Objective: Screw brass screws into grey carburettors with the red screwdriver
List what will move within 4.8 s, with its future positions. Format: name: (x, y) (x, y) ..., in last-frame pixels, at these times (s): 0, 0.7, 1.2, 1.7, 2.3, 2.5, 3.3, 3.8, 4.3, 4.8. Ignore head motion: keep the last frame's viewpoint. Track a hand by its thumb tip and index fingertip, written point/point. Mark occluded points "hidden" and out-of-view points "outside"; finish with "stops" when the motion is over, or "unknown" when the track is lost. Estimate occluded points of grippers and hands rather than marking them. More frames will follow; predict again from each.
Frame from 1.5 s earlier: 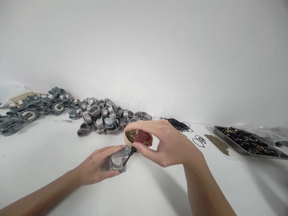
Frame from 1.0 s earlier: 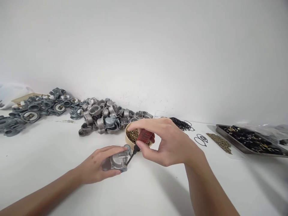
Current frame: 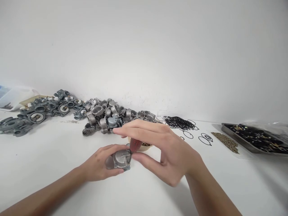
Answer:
red-handled screwdriver: (135, 146) (134, 147) (134, 147) (133, 149) (134, 147) (135, 147) (129, 145) (125, 146) (127, 146) (121, 146)
right hand: (132, 149)/(115, 133) (133, 152)/(116, 138) (132, 152)/(122, 142) (134, 154)/(127, 149) (134, 150)/(127, 145) (137, 146)/(129, 143) (125, 149)/(119, 132) (129, 144)/(114, 131) (118, 155)/(113, 136) (125, 148)/(105, 135)

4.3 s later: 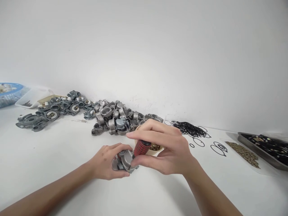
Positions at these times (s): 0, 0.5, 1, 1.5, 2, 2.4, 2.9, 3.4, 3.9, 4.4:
red-handled screwdriver: (140, 149) (133, 150) (134, 151) (134, 150) (137, 151) (136, 147) (136, 149) (137, 154) (136, 154) (134, 147)
right hand: (131, 158)/(127, 139) (137, 152)/(120, 137) (131, 158)/(125, 144) (136, 152)/(122, 134) (131, 160)/(125, 143) (134, 155)/(124, 134) (134, 153)/(124, 141) (134, 157)/(124, 147) (131, 160)/(126, 150) (130, 152)/(126, 141)

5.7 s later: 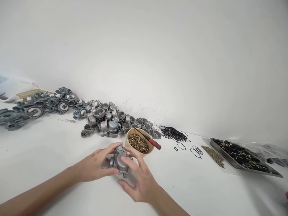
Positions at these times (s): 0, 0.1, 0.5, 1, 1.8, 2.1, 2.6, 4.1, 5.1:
assembled grey carburettor: (120, 161) (120, 162) (121, 166) (124, 167) (119, 163) (119, 163) (120, 163) (126, 184) (124, 177)
left hand: (117, 170)/(121, 143) (118, 170)/(122, 143) (115, 157)/(124, 152) (117, 164)/(122, 155) (111, 148)/(118, 151) (116, 166)/(121, 157) (112, 154)/(119, 150) (117, 182)/(123, 164) (119, 185)/(129, 162)
right hand: (122, 181)/(122, 158) (121, 180)/(121, 157) (117, 186)/(121, 151) (127, 180)/(125, 157) (129, 175)/(124, 163) (129, 168)/(124, 152) (134, 156)/(126, 154) (133, 161)/(124, 159) (127, 160)/(123, 158)

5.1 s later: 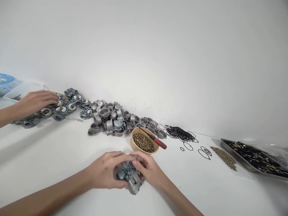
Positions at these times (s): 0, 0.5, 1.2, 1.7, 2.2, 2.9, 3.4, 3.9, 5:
assembled grey carburettor: (130, 175) (126, 162) (127, 160) (128, 165) (151, 156) (217, 156) (211, 155) (222, 160) (222, 160)
left hand: (124, 183)/(134, 161) (123, 167)/(127, 154) (122, 151)/(122, 156) (122, 153)/(124, 158) (121, 158)/(124, 161) (121, 163)/(124, 166) (119, 162)/(126, 164) (105, 132)/(108, 133) (94, 120)/(91, 112)
right hand: (132, 159)/(128, 156) (128, 175)/(128, 150) (127, 171)/(129, 149) (130, 179)/(124, 154) (152, 160)/(151, 143) (208, 151)/(217, 148) (203, 146)/(213, 146) (207, 138)/(214, 139) (153, 149)/(149, 149)

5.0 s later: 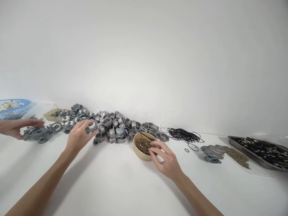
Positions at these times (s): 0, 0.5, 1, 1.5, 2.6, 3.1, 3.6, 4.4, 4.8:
grey carburettor body with white float: (91, 127) (123, 163) (122, 153) (118, 148) (130, 174) (124, 171) (124, 172) (125, 174) (125, 174)
grey carburettor bowl cover: hidden (120, 133) (122, 130) (123, 130) (142, 162) (139, 160) (139, 160) (137, 162) (137, 163)
left hand: (97, 130)/(95, 123) (125, 170)/(128, 158) (123, 163)/(118, 131) (119, 156)/(116, 129) (132, 188)/(133, 160) (128, 186)/(127, 167) (128, 186)/(132, 170) (128, 187)/(129, 169) (128, 185)/(129, 166)
right hand: (153, 151)/(149, 151) (148, 156)/(144, 155) (125, 134)/(119, 123) (120, 134)/(119, 127) (145, 170)/(139, 157) (143, 168)/(137, 156) (142, 167)/(136, 156) (141, 170)/(135, 159) (141, 172)/(134, 160)

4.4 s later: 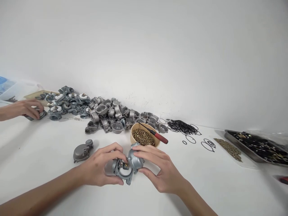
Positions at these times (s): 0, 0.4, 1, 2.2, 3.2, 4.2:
grey carburettor body with white float: (121, 169) (121, 169) (120, 168) (118, 160) (119, 161) (125, 163)
grey carburettor bowl cover: (136, 158) (136, 158) (128, 164) (126, 155) stops
left hand: (123, 183)/(126, 164) (124, 181)/(126, 161) (125, 185)/(127, 145) (123, 172)/(125, 140) (124, 175)/(127, 141) (130, 194)/(134, 174)
right hand: (140, 167)/(134, 155) (140, 168)/(133, 156) (138, 174)/(124, 172) (138, 137)/(139, 134) (140, 138)/(142, 136) (139, 188)/(128, 180)

